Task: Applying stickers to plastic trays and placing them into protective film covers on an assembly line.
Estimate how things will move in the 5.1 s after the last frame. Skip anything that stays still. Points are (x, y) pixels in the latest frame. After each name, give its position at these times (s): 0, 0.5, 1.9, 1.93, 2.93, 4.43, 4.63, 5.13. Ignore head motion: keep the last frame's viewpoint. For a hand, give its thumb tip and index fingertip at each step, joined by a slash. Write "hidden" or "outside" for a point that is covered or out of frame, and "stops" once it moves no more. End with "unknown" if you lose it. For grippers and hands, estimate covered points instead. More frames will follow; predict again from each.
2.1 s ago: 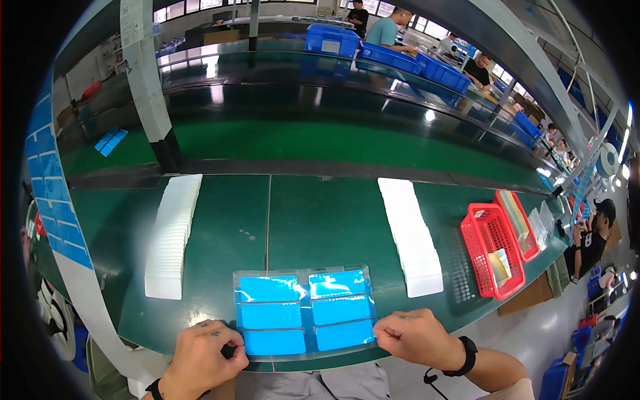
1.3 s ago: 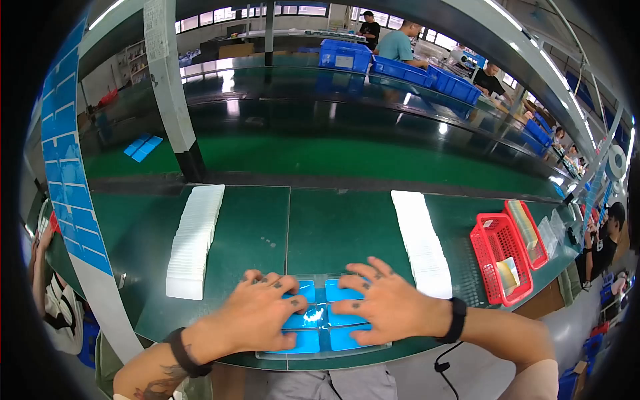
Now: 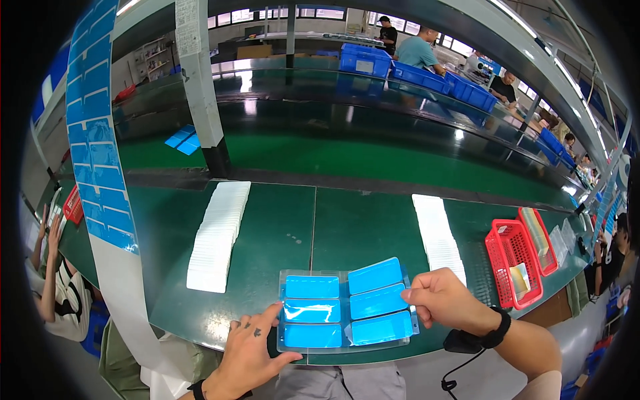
blue six-panel film sheet: (346, 307) (338, 306) (505, 174) stops
white rectangular card: hidden hidden (210, 299) (212, 299) (234, 307) (299, 306) (312, 289) (315, 285)
white rectangular card: hidden hidden (451, 289) (454, 291) (444, 315) (408, 302) (379, 290) (381, 289)
left hand: (300, 360)/(277, 305) (300, 359)/(273, 299) (207, 307)/(212, 287) (206, 307)/(210, 288) (219, 297)/(238, 296) (300, 307)/(302, 309) (310, 295)/(306, 298) (311, 294)/(312, 285)
right hand: (401, 294)/(417, 310) (411, 296)/(432, 312) (459, 294)/(462, 280) (457, 295)/(460, 280) (447, 303)/(432, 313) (409, 287)/(398, 308) (379, 290)/(381, 300) (378, 299)/(379, 289)

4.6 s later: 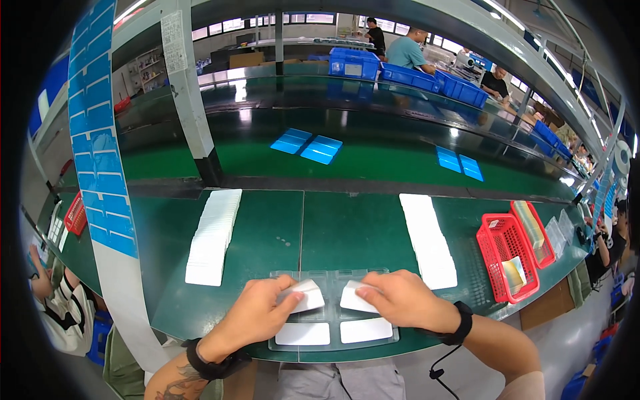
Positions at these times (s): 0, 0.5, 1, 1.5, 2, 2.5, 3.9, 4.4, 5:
blue six-panel film sheet: (111, 234) (111, 234) (111, 234) (111, 234) (111, 234) (111, 234) (111, 234) (150, 305) (119, 349)
long backing strip with blue films: (97, 175) (97, 175) (97, 175) (97, 175) (97, 175) (97, 175) (102, 148) (100, 204) (92, 196)
left hand: (297, 293)/(294, 297) (298, 293)/(299, 285) (301, 289)/(305, 269) (305, 327)/(301, 293) (308, 356)/(307, 319) (310, 378)/(306, 341) (108, 233)/(85, 216) (149, 355)/(143, 343) (137, 392)/(126, 373)
right hand: (363, 288)/(368, 297) (364, 296)/(364, 287) (356, 287)/(353, 273) (357, 327)/(364, 290) (365, 353)/(363, 315) (366, 373)/(365, 334) (414, 323)/(408, 291) outside/(229, 388) (152, 378)/(161, 379)

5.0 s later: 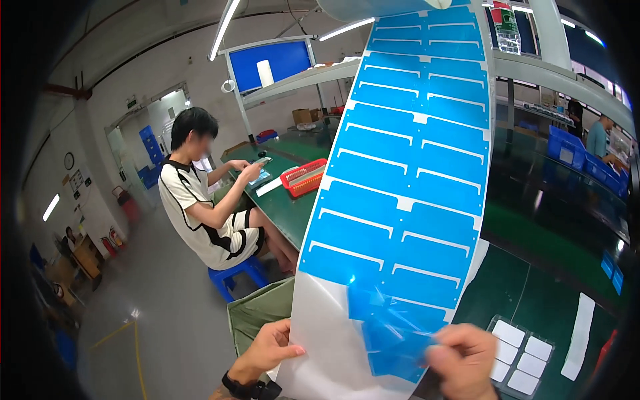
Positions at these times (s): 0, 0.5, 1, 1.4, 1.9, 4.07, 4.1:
blue six-panel film sheet: (385, 318) (506, 396) outside outside (506, 358) (499, 364) (499, 365)
long backing strip with blue films: (408, 190) (350, 176) stops
left hand: (305, 349)/(306, 329) (305, 339)/(307, 328) (458, 398)/(469, 381) (467, 359)/(476, 359) (478, 316)/(483, 303) (460, 362)/(462, 359) (459, 362)/(462, 359)
right hand: (431, 351)/(435, 354) (558, 389)/(546, 389) outside outside (547, 364)/(543, 361) stops

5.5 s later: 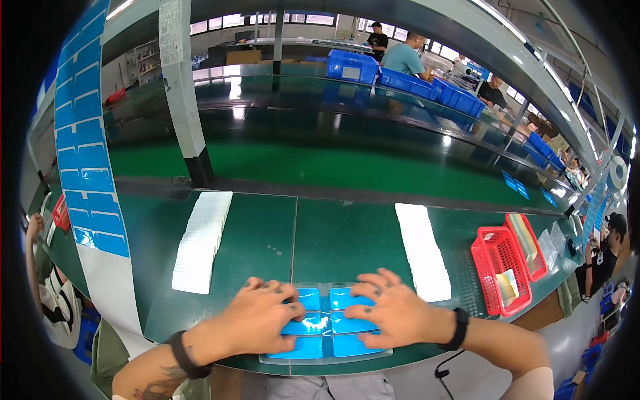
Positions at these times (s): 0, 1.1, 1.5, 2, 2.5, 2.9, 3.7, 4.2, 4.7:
blue six-panel film sheet: (326, 321) (327, 321) (312, 323) (360, 214) (446, 168) stops
white rectangular card: hidden hidden hidden hidden hidden (182, 301) (187, 307) (212, 319) (273, 324)
white rectangular card: hidden hidden hidden hidden hidden (428, 293) (435, 298) (417, 324) (361, 325)
left hand: (290, 338)/(294, 320) (283, 368)/(256, 318) (284, 368)/(253, 315) (267, 359)/(255, 318) (195, 292)/(199, 269) (181, 310)/(184, 288) (183, 315)/(178, 303) (197, 301)/(227, 313) (278, 333)/(278, 324)
right hand: (364, 335)/(353, 316) (381, 314)/(396, 326) (383, 313)/(406, 329) (424, 146)/(433, 166) (449, 233)/(458, 243) (439, 303)/(445, 289) (431, 304)/(439, 289) (415, 312)/(402, 327) (356, 336)/(357, 328)

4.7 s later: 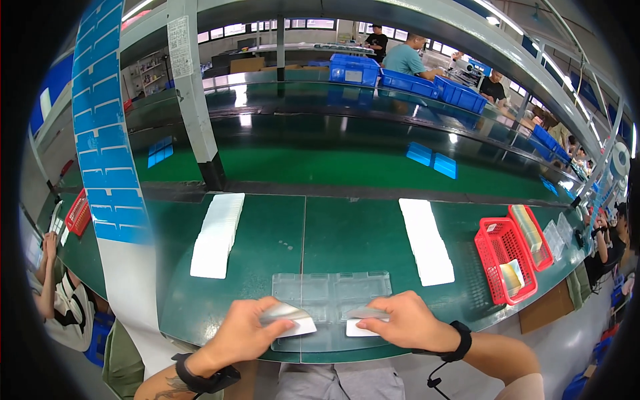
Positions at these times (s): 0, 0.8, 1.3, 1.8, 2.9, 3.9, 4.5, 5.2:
white rectangular card: (295, 326) (305, 334) stops
white card with yellow-green face: hidden hidden hidden (360, 311) (363, 309) (363, 309) (365, 321) (314, 369)
white rectangular card: (284, 312) (309, 373) (274, 308) (305, 304) (283, 287) (307, 287) stops
white rectangular card: (368, 313) (371, 371) (393, 298) (360, 301) (377, 284) (361, 286) stops
left hand: (289, 320)/(289, 312) (292, 364)/(303, 360) (273, 304)/(284, 306) (305, 304)/(303, 301) (281, 293)/(288, 283) (302, 325)/(305, 296) (320, 350)/(315, 313) (333, 351)/(334, 372)
right hand: (363, 323)/(365, 317) (386, 361)/(380, 357) (394, 286)/(387, 306) (357, 305)/(361, 298) (379, 282)/(375, 272) (383, 307)/(374, 291) (367, 326)/(371, 315) (333, 366)/(334, 355)

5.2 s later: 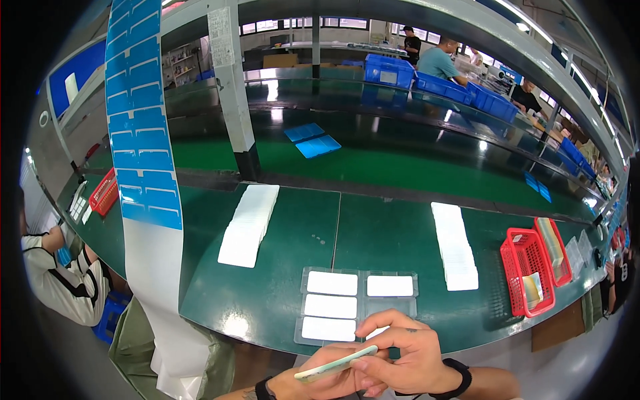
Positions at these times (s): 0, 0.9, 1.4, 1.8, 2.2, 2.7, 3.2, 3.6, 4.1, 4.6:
white card with yellow-green face: (337, 364) (382, 349) (382, 354) (386, 340) (468, 266) (539, 27) (446, 3) (446, 3) hidden hidden
left hand: (358, 347)/(356, 368) (345, 353)/(355, 340) (347, 354)/(349, 347) (354, 348)/(356, 339) (278, 316)/(278, 306) (262, 303)/(255, 295) (267, 300)/(262, 294) (260, 309)/(257, 302) (273, 318)/(271, 312) (269, 320)/(264, 316)
right hand: (357, 362)/(360, 351) (393, 360)/(406, 350) (394, 362)/(407, 354) (397, 341)/(407, 339) (488, 264)/(489, 283) (545, 23)/(550, 41) outside/(469, 9) outside (477, 353)/(485, 334) (466, 287)/(485, 288)

